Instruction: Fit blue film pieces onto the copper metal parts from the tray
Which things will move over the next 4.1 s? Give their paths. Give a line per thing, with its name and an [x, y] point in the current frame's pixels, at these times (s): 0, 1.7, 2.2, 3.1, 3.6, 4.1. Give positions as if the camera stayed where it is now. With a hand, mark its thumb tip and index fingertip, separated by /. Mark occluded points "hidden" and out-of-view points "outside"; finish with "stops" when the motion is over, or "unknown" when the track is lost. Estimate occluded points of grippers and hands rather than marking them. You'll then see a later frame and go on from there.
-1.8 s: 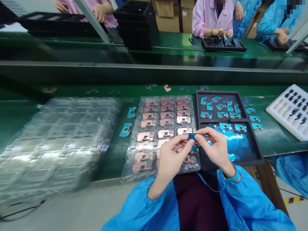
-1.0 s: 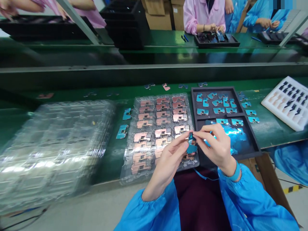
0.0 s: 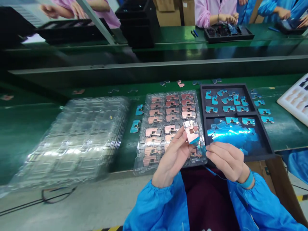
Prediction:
copper metal plate: [191, 132] [173, 111] stops
blue film piece: [196, 141] [238, 151] stops
copper metal plate: hidden hidden [240, 74] [191, 130] [198, 138] [202, 142]
blue film piece: hidden hidden [240, 74] [191, 132] [198, 137] [201, 141]
left hand: [190, 130]/[191, 127] [171, 107]/[174, 108] unknown

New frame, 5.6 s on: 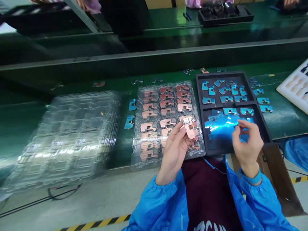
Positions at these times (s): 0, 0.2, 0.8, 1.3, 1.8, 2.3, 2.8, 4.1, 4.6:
copper metal plate: [190, 128] [194, 129] [195, 129] [197, 130] [196, 131] [196, 132] [193, 133] [168, 111] [166, 110]
blue film piece: [239, 128] [239, 132] [238, 142] [238, 142] [238, 142] [238, 142] [238, 142] [238, 142] hidden
left hand: [187, 126]/[187, 121] [191, 127]/[190, 123] [198, 133]/[188, 125] [200, 135]/[191, 127] [200, 135]/[190, 128] [201, 135]/[190, 129] [200, 134]/[189, 131] [168, 108]/[169, 110] unknown
right hand: [235, 129]/[234, 125] [222, 128]/[219, 122] [205, 136]/[204, 135] [205, 138]/[207, 139] [208, 138]/[207, 138] [208, 136]/[212, 137] [206, 134]/[205, 135] unknown

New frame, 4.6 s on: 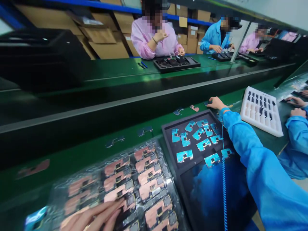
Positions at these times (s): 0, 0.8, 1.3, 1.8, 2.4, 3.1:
copper metal plate: [208, 103] outside outside outside outside outside
blue film piece: [208, 103] outside outside outside outside outside
right hand: [206, 104]/[208, 102] outside outside outside outside outside

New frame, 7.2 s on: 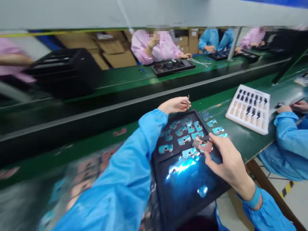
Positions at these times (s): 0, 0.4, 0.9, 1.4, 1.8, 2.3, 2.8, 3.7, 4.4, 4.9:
copper metal plate: [203, 145] [138, 229] outside outside [103, 230] stops
copper metal plate: [188, 101] outside outside outside outside outside outside outside outside outside
blue film piece: [188, 101] hidden hidden hidden outside hidden hidden outside outside outside
left hand: [190, 102]/[191, 105] outside outside outside outside outside/[133, 227] outside/[142, 227] outside outside outside
right hand: [209, 149]/[206, 134] [156, 215]/[137, 205] outside outside/[141, 222] outside/[136, 227] outside outside outside outside outside

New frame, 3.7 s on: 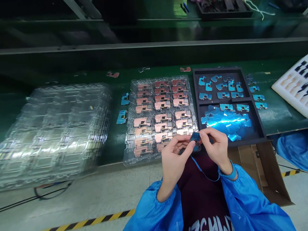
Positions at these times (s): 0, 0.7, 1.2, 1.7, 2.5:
copper metal plate: [195, 140] [194, 142] [196, 145] [192, 142] [186, 132]
blue film piece: [195, 139] [193, 141] [197, 147] [195, 148] [232, 131]
left hand: [194, 141]/[189, 140] [194, 142]/[189, 142] [196, 145]/[193, 140] [191, 142]/[191, 138] [183, 131]/[184, 129]
right hand: [201, 133]/[198, 140] [200, 137]/[196, 134] [202, 139]/[196, 139] [201, 146]/[197, 145] [232, 131]/[230, 127]

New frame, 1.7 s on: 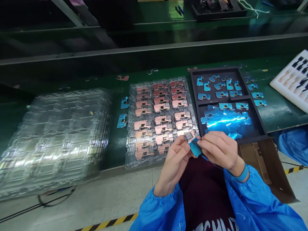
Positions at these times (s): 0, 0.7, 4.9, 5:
copper metal plate: [192, 142] [185, 132] hidden hidden
blue film piece: [195, 148] [233, 130] [231, 136] [231, 136]
left hand: [191, 142]/[191, 139] [183, 131]/[183, 130] [123, 98]/[133, 96] [143, 75]/[147, 77]
right hand: [201, 146]/[197, 145] [231, 129]/[230, 126] unknown

